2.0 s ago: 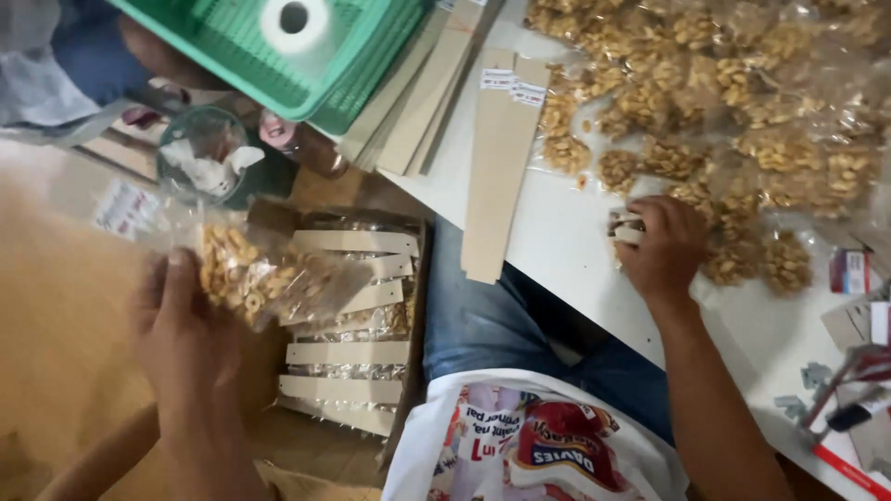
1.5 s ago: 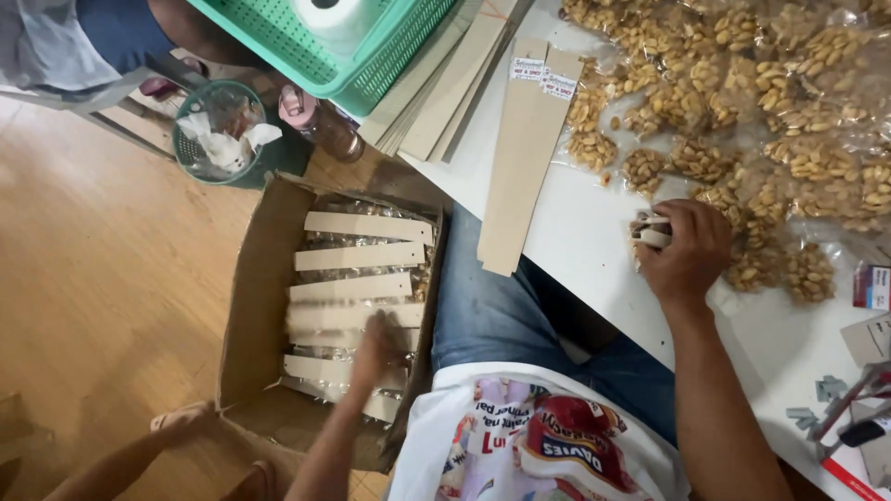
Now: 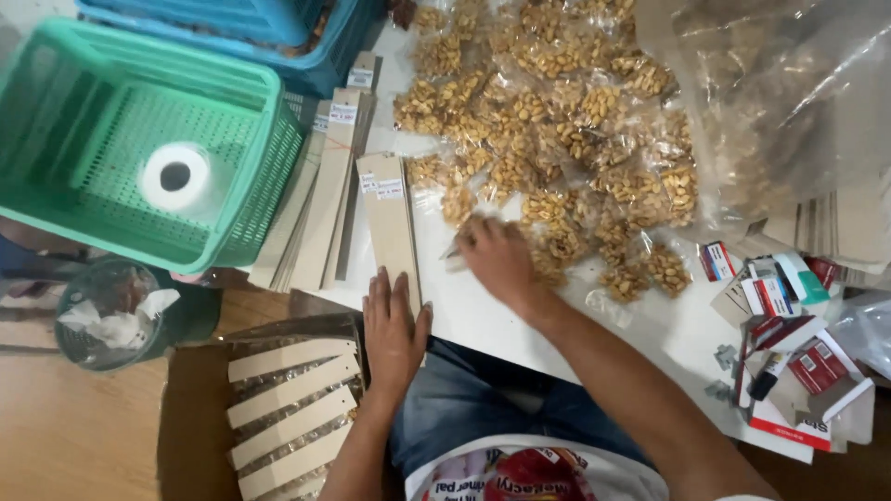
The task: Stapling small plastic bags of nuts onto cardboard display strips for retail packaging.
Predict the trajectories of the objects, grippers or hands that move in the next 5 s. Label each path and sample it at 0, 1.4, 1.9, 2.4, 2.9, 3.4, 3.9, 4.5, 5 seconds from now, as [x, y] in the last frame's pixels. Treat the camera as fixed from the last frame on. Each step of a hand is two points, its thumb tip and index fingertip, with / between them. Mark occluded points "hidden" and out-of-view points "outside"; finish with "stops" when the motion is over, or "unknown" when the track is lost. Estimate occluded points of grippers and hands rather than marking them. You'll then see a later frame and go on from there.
small beige stapler: [458, 255] [522, 270] [483, 281] [495, 245] [493, 203] [435, 275] [466, 364] [473, 260] [472, 241]
labelled cardboard display strip: [393, 237] [401, 248] [417, 156] [424, 151] [400, 141] [320, 184] [323, 172] [416, 168] [433, 164]
small plastic bag of nuts: hidden [521, 287] [454, 317] [460, 298] [454, 286] [408, 315] [412, 299] hidden hidden
small plastic bag of nuts: [458, 203] [458, 203] [458, 203] [458, 203] [458, 203] [458, 203] [465, 308] [462, 310] [486, 303]
left hand: [429, 306]/[403, 274] [401, 338]/[397, 343] [413, 275]/[447, 270] [451, 268]/[462, 265] [430, 268]/[436, 262] [388, 311]/[390, 298] [395, 282]/[402, 285] [416, 266]/[451, 284] [467, 285]/[475, 296]
right hand: [465, 242]/[465, 242] [533, 270]/[530, 253] [470, 294]/[477, 267] [468, 256]/[471, 236] [472, 189]/[459, 205] [421, 282]/[440, 245] [461, 342]/[466, 342] [463, 278]/[464, 251] [469, 200]/[448, 224]

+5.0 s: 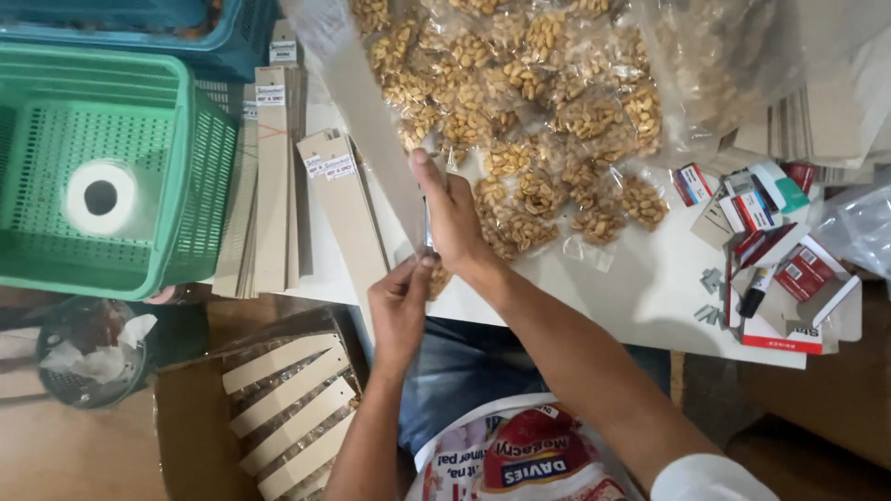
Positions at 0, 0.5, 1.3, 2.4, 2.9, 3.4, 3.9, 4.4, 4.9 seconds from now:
small beige stapler: [433, 209] [471, 155] [446, 163] [542, 201] [470, 291] [524, 189] [498, 170] [460, 196] [482, 201]
labelled cardboard display strip: [373, 132] [295, 167] [338, 133] [398, 159] [414, 152] [380, 172] [378, 179] [399, 155] [454, 171]
small plastic bag of nuts: [436, 278] [412, 277] hidden hidden hidden hidden hidden hidden hidden
left hand: [434, 256]/[445, 266] [383, 257]/[382, 245] [406, 229]/[421, 251] [431, 250]/[425, 240] [441, 242]/[444, 227] [417, 247]/[412, 239] [416, 245]/[421, 237] [434, 234]/[446, 237] [462, 261]/[471, 260]
right hand: [419, 165]/[405, 195] [474, 169]/[475, 132] [428, 188]/[436, 161] [553, 204]/[553, 186] [452, 263]/[455, 262] [530, 200]/[519, 166] [473, 201]/[474, 187] [444, 211]/[442, 192] [478, 164]/[457, 190]

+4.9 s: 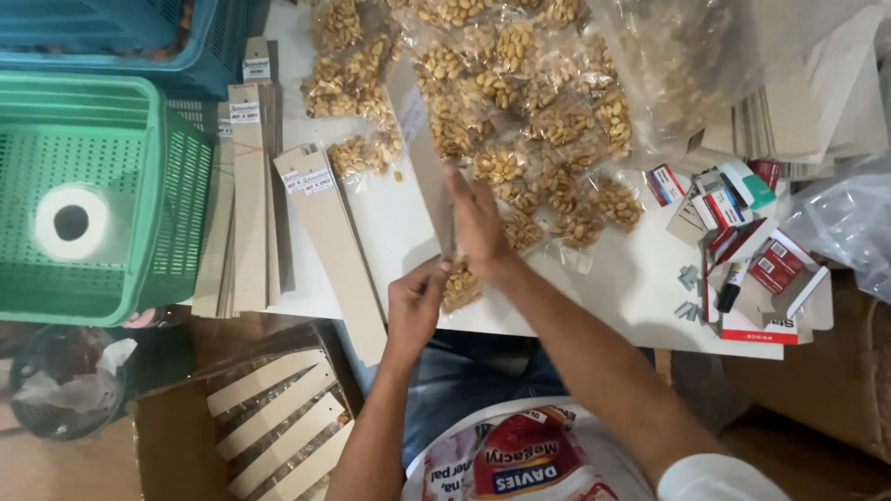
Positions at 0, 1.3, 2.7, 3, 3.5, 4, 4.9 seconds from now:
small beige stapler: [459, 209] [460, 187] [458, 181] [523, 196] [457, 181] [462, 163] [503, 225]
labelled cardboard display strip: [430, 181] [427, 188] [414, 197] [409, 196] [413, 194] [418, 197] [395, 222]
left hand: [444, 269]/[452, 268] [442, 258]/[445, 254] [376, 224]/[417, 212] [414, 235]/[420, 220] [409, 234]/[423, 224] [425, 231]/[429, 224] [390, 237]/[387, 228]
right hand: [453, 173]/[434, 199] [438, 153]/[417, 180] [448, 198]/[450, 169] [483, 245]/[491, 213] [445, 209]/[446, 173] [432, 162]/[441, 161] [521, 250]/[505, 216]

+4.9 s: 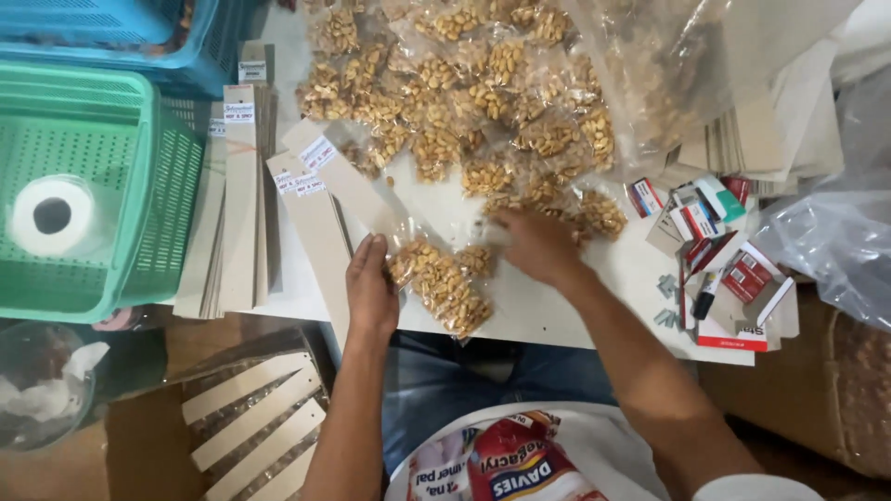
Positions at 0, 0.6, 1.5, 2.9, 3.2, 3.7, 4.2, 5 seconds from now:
small beige stapler: [491, 231] [457, 198] [522, 186] [562, 165] [476, 169] [477, 143] [538, 130] [460, 115]
labelled cardboard display strip: [386, 225] [401, 217] [429, 216] [436, 223] [449, 216] [479, 231] [440, 229] [456, 230]
left hand: [380, 240]/[377, 232] [392, 230]/[401, 220] [417, 237]/[423, 233] [409, 211]/[396, 208] [402, 201]/[426, 192] [447, 218]/[461, 227] [406, 203]/[408, 192] [419, 198]/[424, 229]
right hand: [508, 256]/[493, 223] [440, 215]/[444, 195] [532, 193]/[532, 176] [566, 171]/[579, 156] [463, 186]/[464, 160] [454, 112]/[445, 130] [553, 136]/[558, 117] [441, 95]/[426, 130]

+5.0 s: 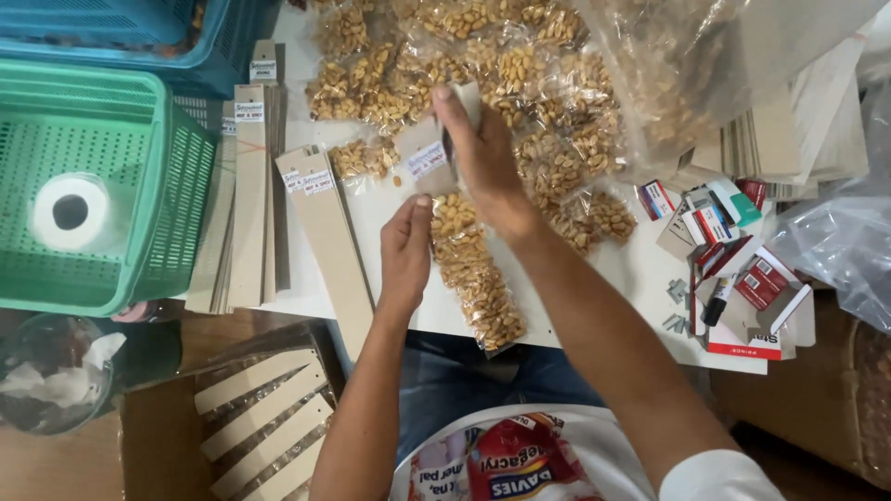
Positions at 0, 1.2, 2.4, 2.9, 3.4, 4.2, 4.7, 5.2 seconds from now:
small beige stapler: [465, 117] [509, 183] outside [556, 34] [534, 105] [432, 245] [428, 202] [413, 230]
labelled cardboard display strip: [458, 234] [236, 394] hidden [249, 381] stops
labelled cardboard display strip: [338, 249] [338, 249] [338, 249] [344, 261] [366, 257] [329, 139] [339, 155] [354, 156]
left hand: [424, 199]/[429, 230] [305, 376]/[276, 356] unknown
right hand: [445, 97]/[430, 131] [514, 182]/[498, 162] [612, 13]/outside [557, 57]/[558, 24] [543, 97]/[539, 92] [422, 261]/[419, 230] [398, 218]/[408, 212] [392, 237]/[396, 239]

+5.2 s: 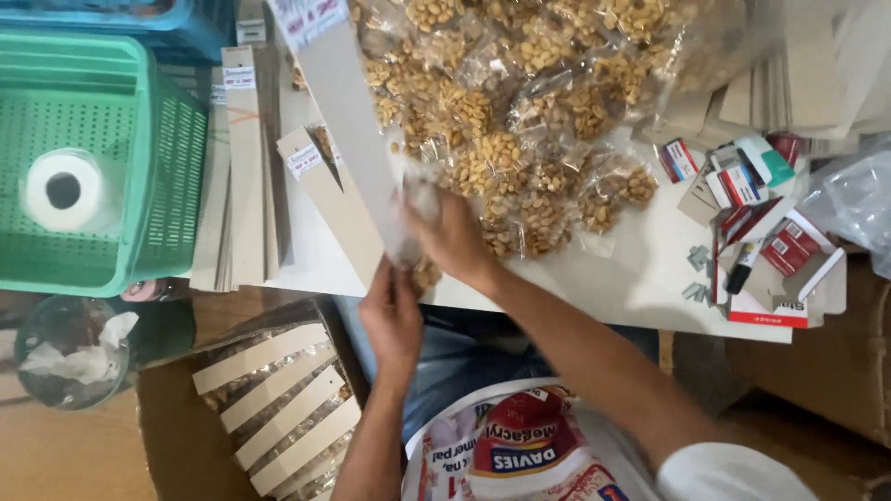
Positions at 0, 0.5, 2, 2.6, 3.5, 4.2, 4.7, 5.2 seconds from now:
small beige stapler: [419, 203] [442, 213] [464, 189] [469, 209] [421, 178] [469, 158] [424, 197] [415, 167]
labelled cardboard display strip: [355, 125] [316, 124] [385, 117] [353, 183] [334, 160] [340, 168] [365, 147] [369, 159]
left hand: [404, 269]/[391, 245] [378, 246]/[403, 245] [424, 224]/[446, 234] [416, 243]/[407, 229] [392, 246]/[414, 257] [383, 243]/[394, 243] [370, 225]/[401, 210] [409, 235]/[424, 262]
right hand: [397, 211]/[401, 213] [422, 224]/[441, 213] [439, 218]/[462, 208] [488, 194]/[487, 179] [396, 160]/[401, 181] [448, 166]/[460, 153] [420, 216]/[412, 189] [391, 143]/[391, 174]

